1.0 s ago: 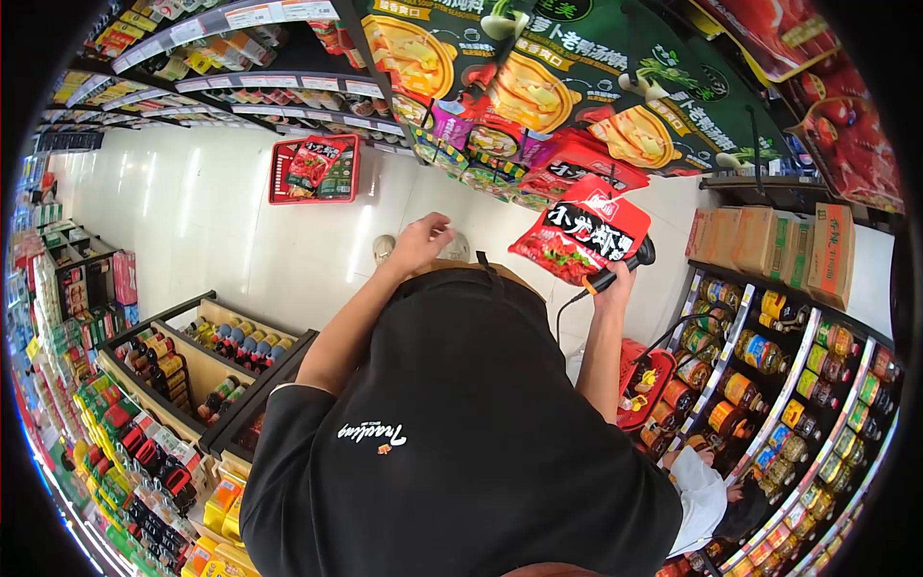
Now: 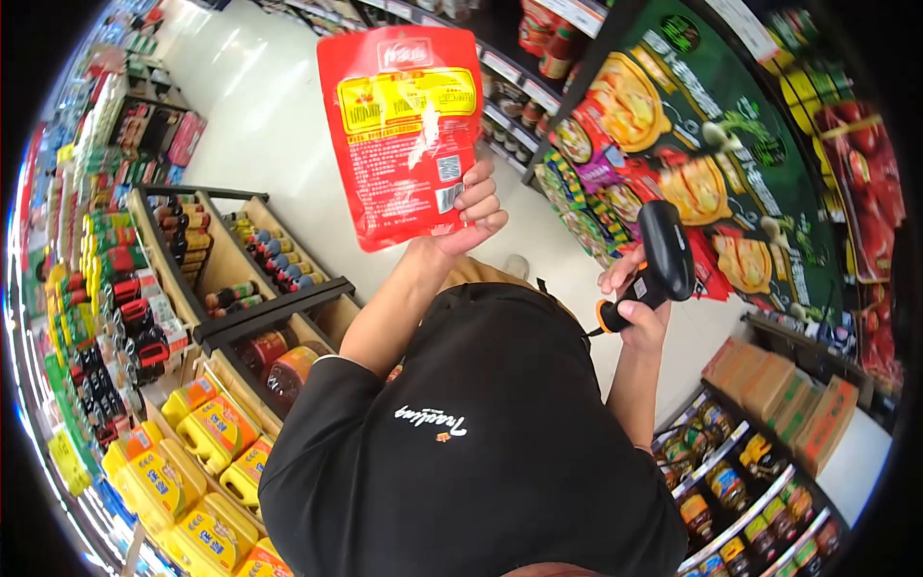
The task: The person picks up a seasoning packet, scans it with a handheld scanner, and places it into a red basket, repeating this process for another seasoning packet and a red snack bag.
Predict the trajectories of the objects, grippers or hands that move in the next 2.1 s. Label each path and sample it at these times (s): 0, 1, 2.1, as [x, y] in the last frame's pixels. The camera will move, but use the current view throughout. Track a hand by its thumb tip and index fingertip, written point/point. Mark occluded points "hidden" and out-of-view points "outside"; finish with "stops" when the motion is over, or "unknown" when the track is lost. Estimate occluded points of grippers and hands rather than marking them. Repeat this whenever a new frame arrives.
red crayfish seasoning packet: [405, 134] [389, 146] [353, 222]
black handheld barcode scanner: [656, 264] [524, 235] [543, 245]
left hand: [462, 167]/[465, 183] [385, 179]/[395, 185] [351, 237]/[351, 247]
right hand: [627, 305]/[633, 248] [519, 269]/[522, 251] [536, 263]/[543, 250]

